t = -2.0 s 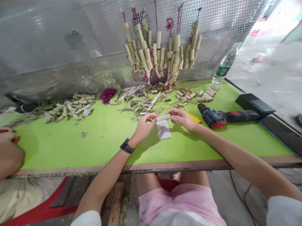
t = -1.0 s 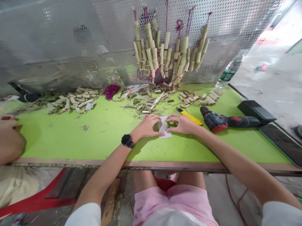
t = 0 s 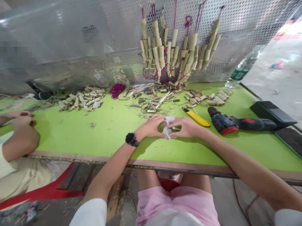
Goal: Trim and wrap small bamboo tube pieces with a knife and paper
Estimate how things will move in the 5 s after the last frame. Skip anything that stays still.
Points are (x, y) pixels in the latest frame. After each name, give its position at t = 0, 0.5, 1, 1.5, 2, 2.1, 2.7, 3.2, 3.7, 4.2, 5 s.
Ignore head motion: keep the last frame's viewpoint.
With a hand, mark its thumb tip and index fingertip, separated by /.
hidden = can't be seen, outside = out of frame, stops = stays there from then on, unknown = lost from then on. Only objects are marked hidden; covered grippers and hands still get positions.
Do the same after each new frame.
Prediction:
short pale green bamboo tube: (167, 131) (173, 126) (173, 123) (172, 121) (171, 115) (172, 114) (170, 116) (170, 116) (170, 116) (170, 116) (171, 119)
left hand: (169, 140)/(166, 125) (168, 139)/(165, 125) (168, 140)/(165, 126) (170, 134)/(168, 118) (168, 119)/(165, 118) (166, 117)/(164, 119) (168, 118)/(165, 116) (168, 119)/(165, 115) (168, 118)/(165, 115) (168, 118)/(165, 115) (170, 121)/(166, 118)
right hand: (170, 133)/(167, 127) (170, 129)/(169, 125) (170, 129)/(168, 124) (177, 114)/(168, 120) (178, 110)/(170, 114) (178, 109)/(170, 114) (173, 117)/(172, 115) (171, 119)/(172, 115) (171, 118)/(172, 115) (174, 114)/(173, 115) (171, 119)/(168, 117)

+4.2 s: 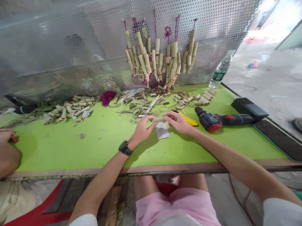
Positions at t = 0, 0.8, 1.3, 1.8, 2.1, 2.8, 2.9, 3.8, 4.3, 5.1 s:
short pale green bamboo tube: (160, 119) (162, 123) (160, 125) (162, 129) (161, 127) (160, 122) (160, 122) stops
left hand: (158, 122)/(156, 119) (160, 124)/(157, 122) (162, 131)/(160, 123) (162, 137)/(159, 124) (163, 134)/(161, 120) (161, 125)/(158, 121) (162, 126)/(158, 122) (164, 128)/(160, 125) stops
right hand: (163, 118)/(163, 118) (161, 123)/(158, 120) (162, 129)/(162, 122) (164, 132)/(162, 127) (163, 126)/(161, 120) (162, 119)/(159, 120) (162, 119)/(158, 120) (160, 127)/(157, 121) (161, 126)/(158, 118) (161, 125)/(159, 116)

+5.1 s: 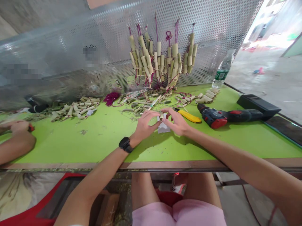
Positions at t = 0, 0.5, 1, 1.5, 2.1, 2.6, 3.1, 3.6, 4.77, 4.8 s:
left hand: (162, 121)/(162, 117) (165, 123)/(164, 119) (163, 124)/(161, 115) (163, 119)/(160, 114) (161, 117)/(162, 117) (162, 119)/(161, 120) (160, 122)/(162, 116) (164, 131)/(162, 121) stops
right hand: (161, 119)/(159, 112) (162, 117)/(157, 119) (160, 126)/(159, 112) (161, 126)/(156, 113) (157, 127)/(157, 114) (158, 127)/(157, 115) (158, 126)/(160, 117) (161, 127)/(162, 123) (163, 124)/(165, 119) (164, 124)/(165, 119)

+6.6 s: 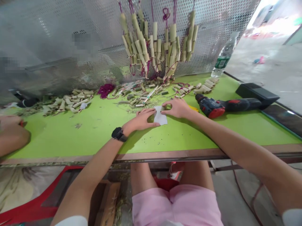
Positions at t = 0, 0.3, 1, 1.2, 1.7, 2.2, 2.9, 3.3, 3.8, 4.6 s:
short pale green bamboo tube: (163, 109) (163, 110) (158, 118) (162, 110) (157, 120) (163, 109) (162, 108) (161, 107) (159, 110) (159, 112)
left hand: (161, 124)/(158, 111) (161, 124)/(158, 111) (161, 125)/(158, 111) (161, 125)/(158, 111) (161, 126)/(159, 112) (161, 125)/(158, 112) (161, 124)/(157, 116) (160, 114)/(157, 110) (161, 113)/(157, 112) (163, 115)/(157, 111)
right hand: (160, 114)/(161, 110) (160, 115)/(160, 111) (158, 119)/(155, 115) (159, 115)/(159, 111) (157, 121)/(154, 117) (160, 114)/(160, 110) (159, 109)/(160, 110) (161, 97)/(159, 111) (158, 102)/(160, 114) (158, 108)/(157, 111)

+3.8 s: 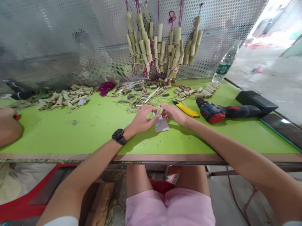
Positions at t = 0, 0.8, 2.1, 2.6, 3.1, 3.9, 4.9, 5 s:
left hand: (161, 115)/(157, 113) (163, 116)/(157, 112) (163, 118)/(157, 115) (162, 117)/(157, 115) (164, 127)/(159, 114) (162, 132)/(161, 115) stops
right hand: (159, 103)/(160, 115) (159, 109)/(158, 112) (159, 111)/(156, 113) (158, 114)/(155, 112) (160, 119)/(160, 114) (159, 119)/(159, 115) stops

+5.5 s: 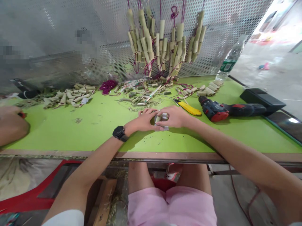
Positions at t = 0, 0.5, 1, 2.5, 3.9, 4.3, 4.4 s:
short pale green bamboo tube: (159, 119) (159, 117) (163, 111) (156, 120) (163, 112) (164, 111) (159, 116)
right hand: (158, 121)/(159, 117) (158, 120)/(159, 116) (161, 115)/(164, 112) (157, 122)/(156, 118) (161, 114)/(162, 111) (161, 114)/(162, 111) (159, 118)/(159, 115)

